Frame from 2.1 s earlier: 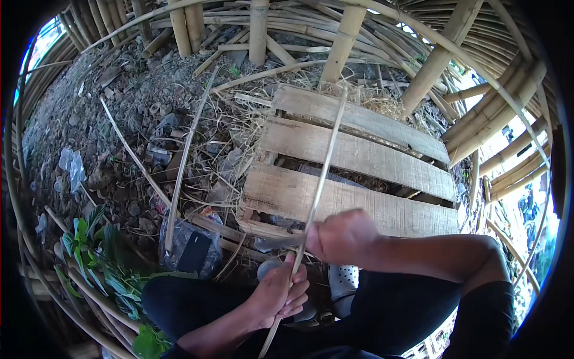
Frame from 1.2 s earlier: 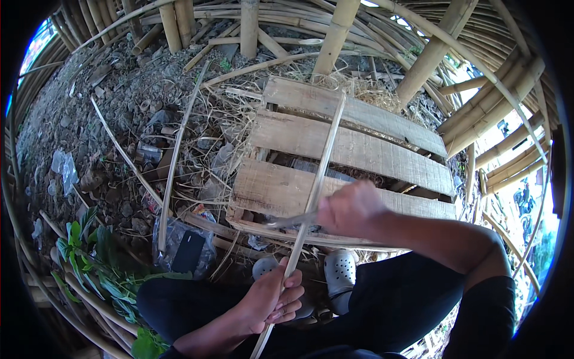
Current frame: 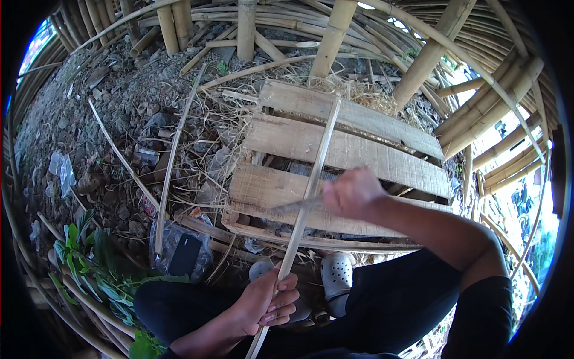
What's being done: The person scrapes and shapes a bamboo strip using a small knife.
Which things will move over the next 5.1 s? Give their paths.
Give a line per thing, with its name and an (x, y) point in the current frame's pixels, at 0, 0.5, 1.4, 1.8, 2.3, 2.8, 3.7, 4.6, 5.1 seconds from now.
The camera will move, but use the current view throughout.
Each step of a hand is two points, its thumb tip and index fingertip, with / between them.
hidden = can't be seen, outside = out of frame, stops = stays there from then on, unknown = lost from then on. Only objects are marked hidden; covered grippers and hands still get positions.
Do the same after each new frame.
long flat bamboo strip: (301, 220) (294, 220) (296, 221) (298, 220) (297, 222) (298, 225) (304, 228) (310, 221) (303, 241)
small knife with pink handle: (317, 201) (304, 217) (309, 201) (313, 204) (306, 208) (326, 168) (352, 135) (314, 201) (312, 209)
left hand: (283, 264)/(279, 290) (280, 267)/(275, 287) (281, 268)/(277, 290) (285, 273)/(276, 289) (285, 274)/(272, 288) (286, 277)/(272, 289) (284, 271)/(283, 296) (277, 258)/(294, 283) (180, 247)/(169, 242)
right hand: (328, 186)/(348, 198) (313, 204)/(333, 216) (318, 194)/(340, 206) (321, 190)/(342, 201) (316, 206)/(337, 213) (330, 166)/(347, 175) (356, 130)/(366, 149) (309, 207)/(330, 219) (306, 218)/(332, 232)

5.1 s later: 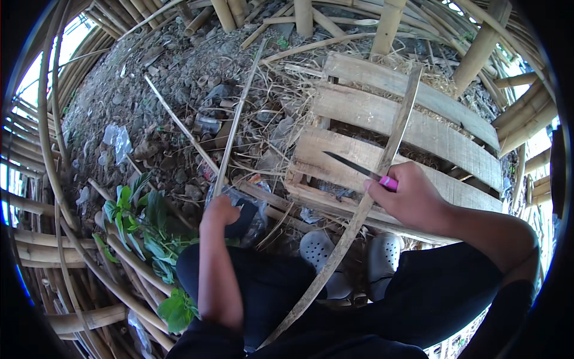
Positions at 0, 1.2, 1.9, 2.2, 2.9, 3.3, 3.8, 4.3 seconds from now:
long flat bamboo strip: (363, 208) (372, 200) (370, 203) (368, 207) (367, 204) (364, 201) (369, 190) (375, 188)
small knife with pink handle: (376, 177) (381, 176) (381, 179) (379, 181) (377, 182) (372, 183) (401, 178) (394, 167)
black smartphone: (240, 218) (250, 175) (251, 187) (245, 192) (243, 201) (245, 206) stops
left hand: (238, 209)/(227, 205) (244, 174)/(255, 163) (234, 195)/(264, 172) (256, 185)/(246, 189) (256, 212)/(228, 203) (312, 188)/(319, 213) (352, 202)/(356, 227) (345, 205)/(353, 238)
right hand: (369, 185)/(392, 204) (378, 186)/(400, 206) (377, 187)/(398, 207) (376, 190)/(398, 208) (376, 189)/(396, 207) (369, 191)/(389, 206) (408, 183)/(416, 186) (390, 174)/(402, 168)

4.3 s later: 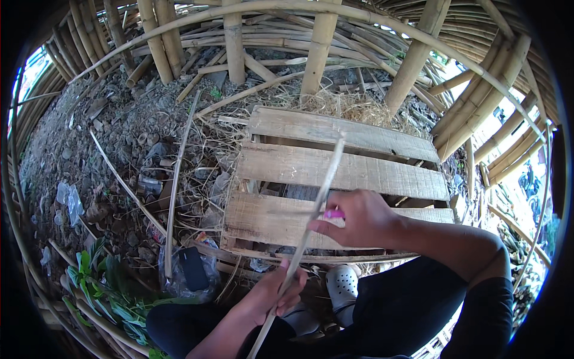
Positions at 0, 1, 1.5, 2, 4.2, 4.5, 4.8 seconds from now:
long flat bamboo strip: (307, 238) (290, 255) (290, 259) stops
small knife with pink handle: (322, 215) (296, 254) (305, 228) (306, 231) (313, 205) (306, 229) (314, 210)
left hand: (282, 257)/(296, 286) (280, 264)/(285, 287) (275, 263)/(284, 295) stops
right hand: (317, 224)/(331, 213) (298, 261)/(320, 251) (300, 240)/(325, 233) (300, 242)/(322, 231) (313, 216)/(334, 210) (312, 222)/(331, 213) (314, 217)/(334, 209)

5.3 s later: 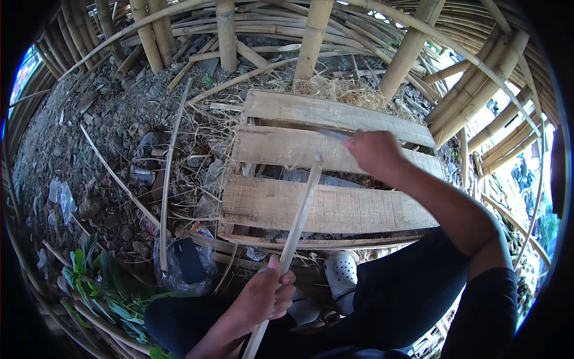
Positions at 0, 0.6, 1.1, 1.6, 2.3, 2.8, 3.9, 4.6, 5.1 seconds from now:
long flat bamboo strip: (291, 248) (240, 230) (254, 234) (261, 237) (253, 234) (255, 232) (257, 233) (283, 241) (298, 230)
small knife with pink handle: (347, 141) (321, 153) (328, 141) (331, 150) (374, 155) (365, 177) (315, 130) (307, 181) (330, 135)
left hand: (275, 258)/(286, 287) (225, 246)/(246, 276) (236, 247)/(256, 276) (245, 249)/(262, 278) (237, 248)/(257, 278) (238, 246)/(257, 276) (239, 245)/(258, 273) (269, 253)/(284, 278) (280, 254)/(291, 283)
right hand: (339, 163)/(356, 160) (345, 171)/(329, 143) (356, 156)/(333, 133) (363, 172)/(337, 150) (390, 190)/(383, 157) (382, 192)/(355, 170) (343, 146)/(311, 128) (298, 195)/(311, 215) (318, 142)/(322, 160)

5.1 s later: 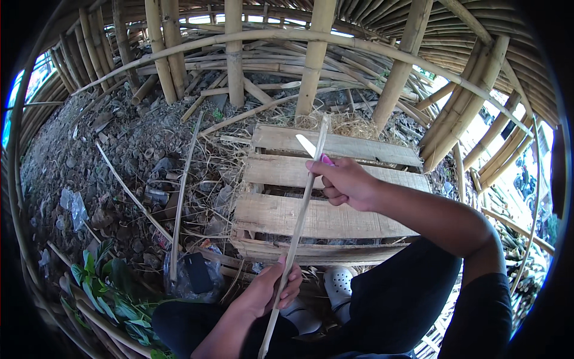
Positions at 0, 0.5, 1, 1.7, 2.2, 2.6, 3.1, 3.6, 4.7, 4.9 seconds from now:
long flat bamboo strip: (297, 232) (288, 238) stops
small knife with pink handle: (320, 156) (304, 201) (295, 229) (304, 201) (299, 209) (287, 235) (293, 215) (296, 211) (302, 195) (304, 196)
left hand: (282, 253)/(292, 279) (277, 250)/(285, 273) (275, 254)/(283, 280) stops
right hand: (311, 162)/(316, 176) (305, 200)/(319, 213) (300, 227)/(316, 222) (303, 205)/(318, 200) (299, 214)/(314, 206) (290, 243)/(310, 232) (298, 224)/(307, 216) (295, 220)/(316, 211) (300, 209)/(318, 203) (305, 201)/(318, 194)

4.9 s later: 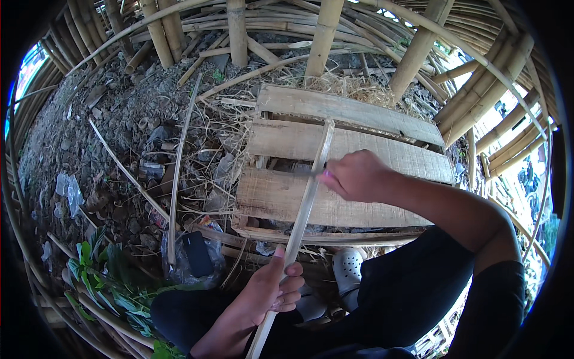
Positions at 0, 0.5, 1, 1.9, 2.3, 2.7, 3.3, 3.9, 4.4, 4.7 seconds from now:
long flat bamboo strip: (298, 232) (296, 231) (297, 233) (296, 237) (284, 228) (286, 225) (288, 232) (287, 237) (293, 237) (293, 238)
small knife with pink handle: (318, 175) (320, 176) (319, 177) (315, 186) (313, 176) (298, 222) (298, 216) (310, 177) (314, 172) (324, 153)
left hand: (279, 247)/(289, 278) (278, 248)/(287, 278) (280, 248)/(288, 278) (280, 251)/(289, 281) (272, 248)/(286, 270) (274, 243)/(287, 263) (278, 249)/(284, 273) (276, 248)/(280, 275) (281, 250)/(285, 279) unknown
right hand: (320, 181)/(334, 172) (318, 183)/(340, 177) (319, 182)/(336, 174) (320, 190)/(336, 187) (321, 180)/(338, 179) (302, 225)/(321, 221) (295, 217)/(325, 218) (306, 187)/(336, 194) (313, 175)/(342, 183) (326, 154)/(353, 163)

